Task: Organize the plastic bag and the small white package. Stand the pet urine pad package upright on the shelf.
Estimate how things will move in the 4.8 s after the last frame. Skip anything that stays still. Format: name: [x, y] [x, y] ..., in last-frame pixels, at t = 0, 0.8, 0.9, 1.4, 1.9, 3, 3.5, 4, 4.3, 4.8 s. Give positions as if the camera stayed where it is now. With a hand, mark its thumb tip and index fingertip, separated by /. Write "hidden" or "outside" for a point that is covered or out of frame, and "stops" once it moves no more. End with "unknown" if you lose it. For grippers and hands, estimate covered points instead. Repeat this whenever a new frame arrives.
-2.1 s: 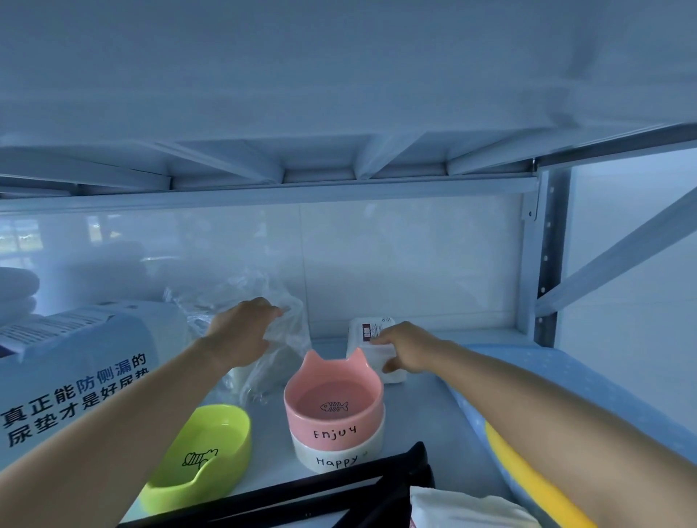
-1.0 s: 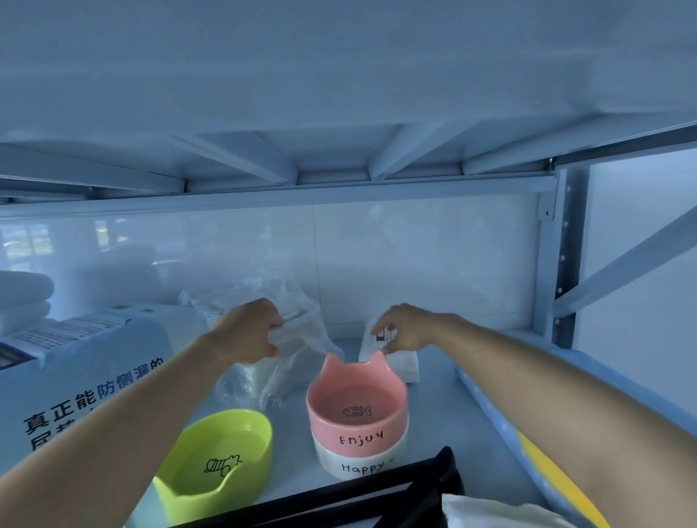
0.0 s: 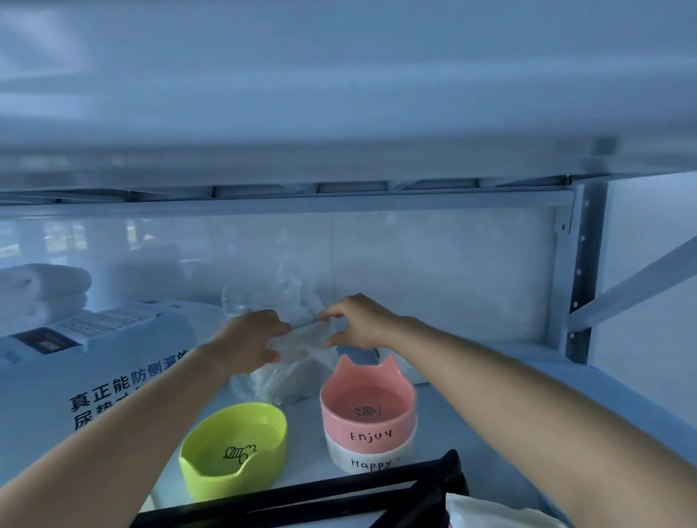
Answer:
clear plastic bag: [283, 346] [299, 348] [299, 351] [314, 341] [308, 341] stops
small white wipes package: [401, 366] [401, 366] [401, 366] [402, 353] [409, 352] [404, 349] stops
left hand: [286, 350]/[294, 320] [285, 347]/[300, 318] [282, 350]/[300, 321] [304, 332]/[307, 288] [296, 356]/[310, 322] [285, 375]/[302, 322] [156, 385]/[183, 333] outside outside outside
right hand: [325, 343]/[318, 316] [309, 341]/[319, 326] [312, 340]/[319, 326] [420, 340]/[411, 328] [424, 371]/[412, 345] [393, 335]/[375, 311] [261, 364]/[247, 348] [5, 417]/[4, 383] outside outside

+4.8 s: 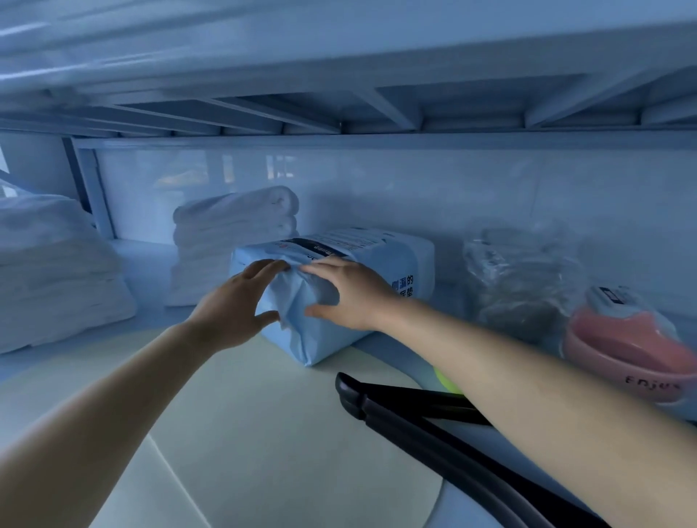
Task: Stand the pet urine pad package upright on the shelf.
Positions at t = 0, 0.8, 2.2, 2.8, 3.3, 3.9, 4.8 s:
blue pet urine pad package: [338, 288] [325, 287] [311, 284] [289, 254] [301, 234] [314, 233] [331, 222]
left hand: [280, 312]/[285, 258] [258, 314]/[270, 263] [241, 303]/[231, 300] [213, 232]/[209, 232] [232, 273]/[240, 237] [251, 210]/[254, 187] [288, 281]/[302, 245]
right hand: [304, 308]/[299, 261] [305, 310]/[299, 258] [285, 322]/[280, 300] [256, 337]/[257, 273] [297, 282]/[285, 239] [337, 234]/[319, 193] [332, 277]/[327, 228]

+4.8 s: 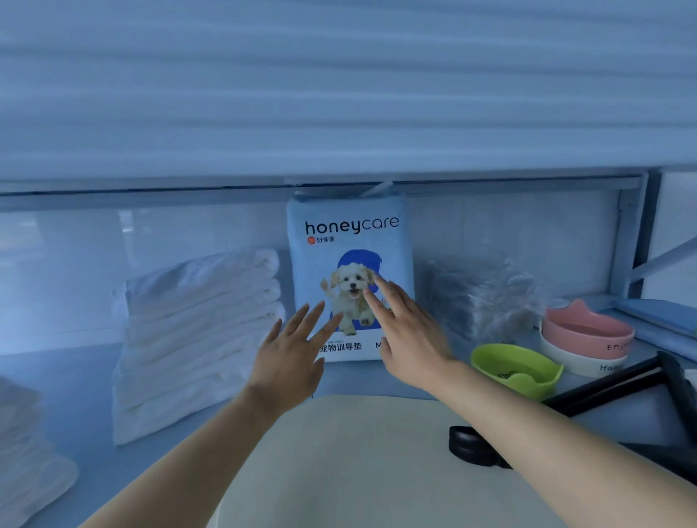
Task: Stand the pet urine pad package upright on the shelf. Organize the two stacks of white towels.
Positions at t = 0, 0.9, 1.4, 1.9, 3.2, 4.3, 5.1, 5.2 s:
blue pet urine pad package: [352, 278] [348, 282] [350, 280] [355, 277] [366, 275] stops
tall stack of white towels: [196, 337] [196, 337] [196, 337] [196, 337] [213, 327] [202, 328] stops
left hand: [321, 353]/[338, 308] [316, 364]/[323, 316] [346, 356]/[361, 323] [366, 356]/[378, 330] [161, 408]/[182, 365] [137, 478]/[165, 430] [152, 417]/[162, 392] [154, 416]/[166, 386]
right hand: [382, 334]/[368, 285] [385, 353]/[368, 314] [416, 343]/[384, 318] [421, 339]/[393, 312] [252, 379]/[225, 352] [259, 369]/[224, 350] [227, 392]/[215, 369] [229, 392]/[217, 367]

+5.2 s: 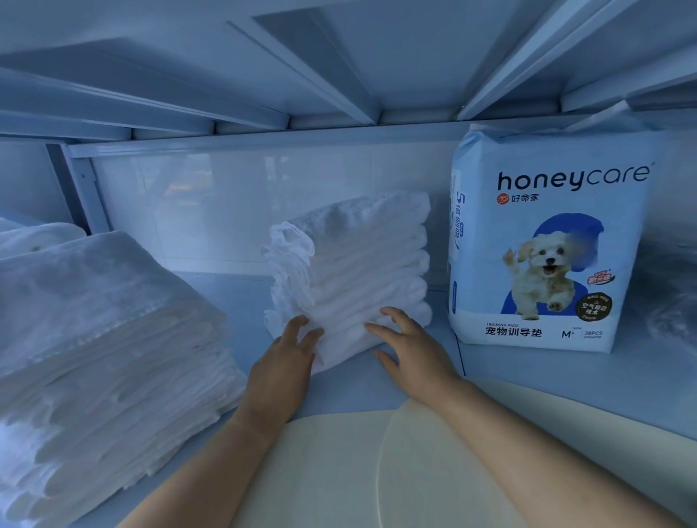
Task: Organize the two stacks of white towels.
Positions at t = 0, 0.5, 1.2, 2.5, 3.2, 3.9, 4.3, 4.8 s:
flat-topped stack of white towels: [106, 365] [106, 365] [106, 365] [106, 365] [106, 365] [81, 369] [114, 362] [118, 346]
left hand: [309, 352]/[319, 327] [311, 348]/[322, 335] [308, 352]/[317, 316] [317, 343]/[326, 307] [143, 354]/[138, 294] [103, 465]/[123, 346] [84, 465]/[103, 351] [68, 422]/[70, 326]
right hand: [376, 346]/[365, 318] [377, 341]/[384, 297] [332, 365]/[347, 302] [358, 355]/[349, 318] [173, 370]/[172, 288] [161, 436]/[141, 328] [147, 443]/[129, 345] [126, 431]/[94, 340]

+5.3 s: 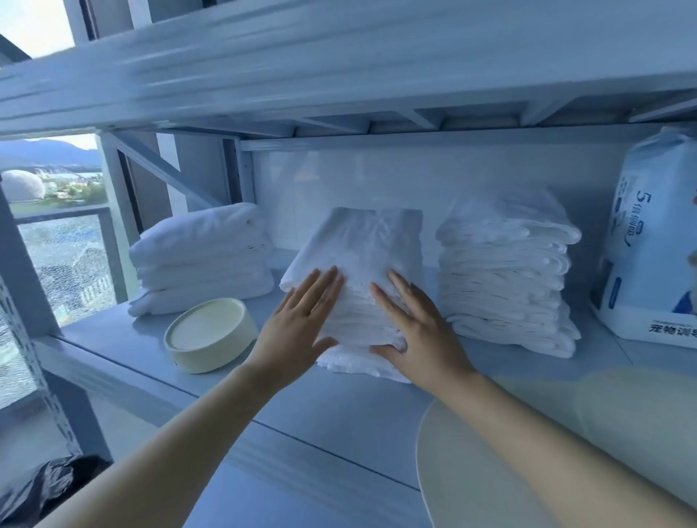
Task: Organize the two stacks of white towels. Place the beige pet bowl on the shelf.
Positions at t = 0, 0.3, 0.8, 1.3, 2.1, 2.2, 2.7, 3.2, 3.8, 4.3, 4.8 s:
beige cat-ear pet bowl: [210, 334] [210, 334] [210, 334] [221, 329] [235, 319] [232, 306] [216, 319] [234, 337] [216, 332] stops
left hand: [338, 339]/[338, 273] [337, 332]/[338, 272] [280, 335]/[279, 278] [245, 358]/[246, 303] [223, 340]/[221, 305] [218, 322]/[211, 299] [164, 296]/[175, 290] [177, 333]/[183, 331] [207, 353]/[204, 344] [219, 353]/[187, 322] [217, 352]/[204, 341]
right hand: [369, 345]/[376, 280] [369, 344]/[369, 279] [320, 320]/[327, 270] [319, 331]/[321, 275] [289, 354]/[273, 320] [283, 358]/[267, 324] [244, 355]/[236, 319] [218, 365]/[224, 351] [223, 354]/[214, 334] [250, 347]/[242, 349] [262, 351]/[238, 340]

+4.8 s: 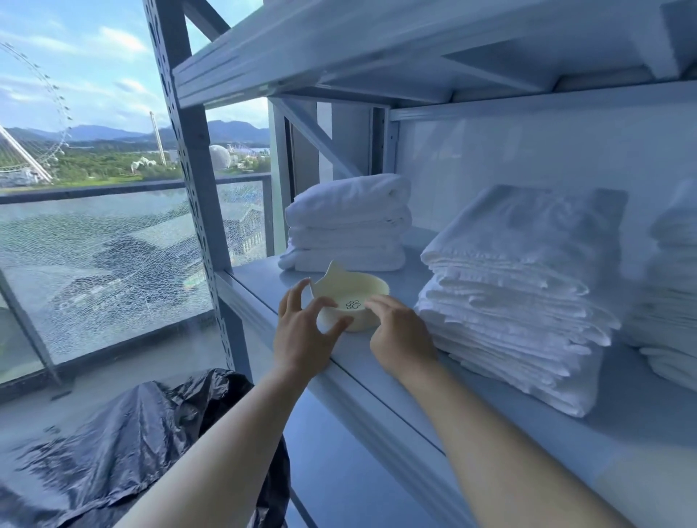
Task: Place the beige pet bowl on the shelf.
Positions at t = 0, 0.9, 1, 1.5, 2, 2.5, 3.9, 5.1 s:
left hand: [348, 317]/[337, 304] [321, 305]/[317, 274] [325, 305]/[326, 281] [308, 259]/[315, 249] [300, 251]/[302, 236] [308, 247]/[306, 200] [333, 235]/[338, 208] [340, 271]/[349, 226]
right hand: [391, 327]/[368, 310] [357, 317]/[364, 295] [360, 312]/[369, 289] [360, 275]/[361, 278] [344, 246]/[339, 242] [344, 239]/[335, 193] [371, 246]/[372, 216] [364, 241]/[382, 205]

